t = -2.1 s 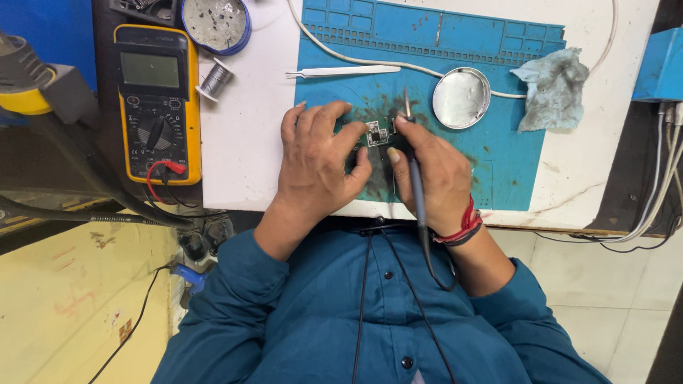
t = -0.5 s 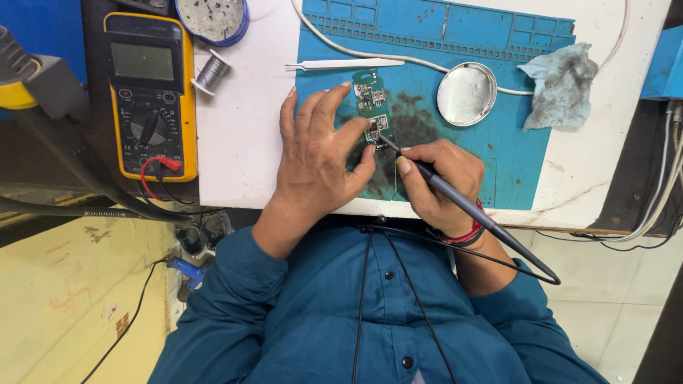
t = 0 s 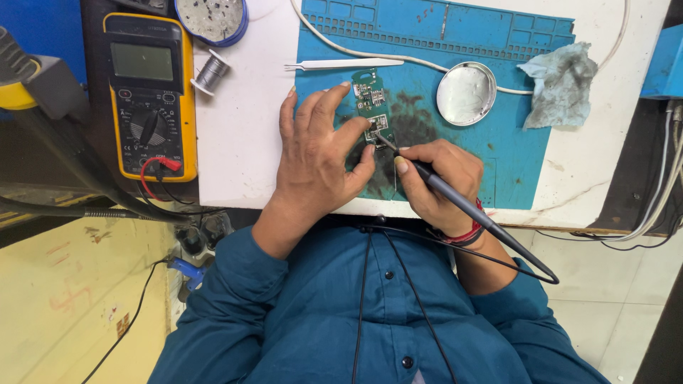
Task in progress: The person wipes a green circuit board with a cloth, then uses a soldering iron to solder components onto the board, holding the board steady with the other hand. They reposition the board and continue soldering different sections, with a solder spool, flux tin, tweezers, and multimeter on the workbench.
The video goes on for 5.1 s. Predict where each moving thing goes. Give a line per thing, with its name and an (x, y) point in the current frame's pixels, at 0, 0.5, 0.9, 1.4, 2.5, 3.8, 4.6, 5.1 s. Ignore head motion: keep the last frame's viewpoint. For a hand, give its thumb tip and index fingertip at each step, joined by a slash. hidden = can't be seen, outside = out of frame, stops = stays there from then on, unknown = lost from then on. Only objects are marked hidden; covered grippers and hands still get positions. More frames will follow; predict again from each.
green circuit board: (372, 109) (373, 109) (373, 109) (373, 109) (373, 111) (388, 120) stops
soldering iron: (444, 188) (446, 189) (445, 188) (449, 188) (471, 175) (435, 194) stops
left hand: (371, 152)/(365, 126) (371, 152)/(365, 126) (369, 152)/(364, 125) (369, 152)/(364, 125) (368, 167)/(363, 148) (366, 157)/(351, 128) (366, 154)/(352, 127) (366, 160)/(352, 129)
right hand: (400, 159)/(407, 153) (400, 159)/(407, 155) (399, 159)/(406, 155) (403, 156)/(410, 154) (440, 149)/(443, 135) (395, 162)/(402, 157) stops

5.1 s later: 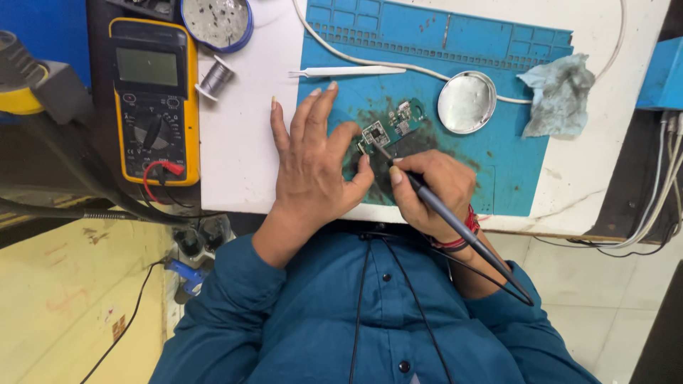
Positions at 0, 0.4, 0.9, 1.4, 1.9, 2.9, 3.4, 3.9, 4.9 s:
soldering iron: (433, 202) (433, 201) (432, 200) (434, 199) (432, 201) (428, 200) (425, 198) (425, 198) (422, 193)
right hand: (396, 169)/(402, 165) (395, 167)/(403, 164) (394, 168)/(402, 165) (398, 165)/(404, 163) (395, 168)/(402, 165) (391, 171)/(397, 165) (388, 170)/(395, 164) (388, 170)/(395, 161) (383, 168)/(393, 154)

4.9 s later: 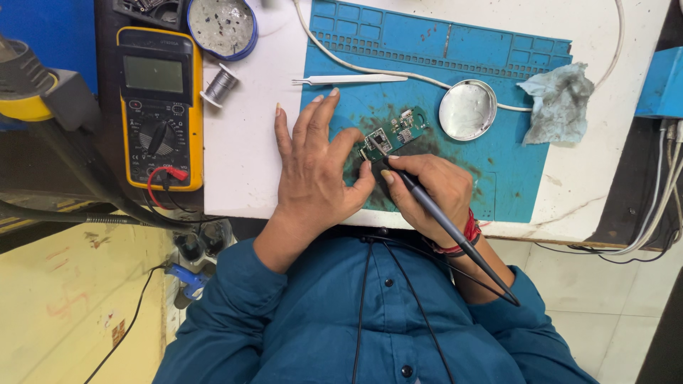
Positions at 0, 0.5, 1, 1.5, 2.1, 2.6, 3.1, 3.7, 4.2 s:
green circuit board: (392, 133) (392, 134) (390, 141) (379, 165) stops
soldering iron: (424, 199) (423, 202) (420, 180) (421, 193) (450, 192) stops
left hand: (368, 167)/(356, 136) (368, 167)/(357, 138) (372, 170)/(360, 138) (363, 156)/(358, 135) (389, 186)/(372, 153) stops
right hand: (385, 174)/(394, 160) (387, 175)/(395, 162) (400, 159)/(410, 127) (398, 167)/(412, 145) (406, 162)/(415, 157) stops

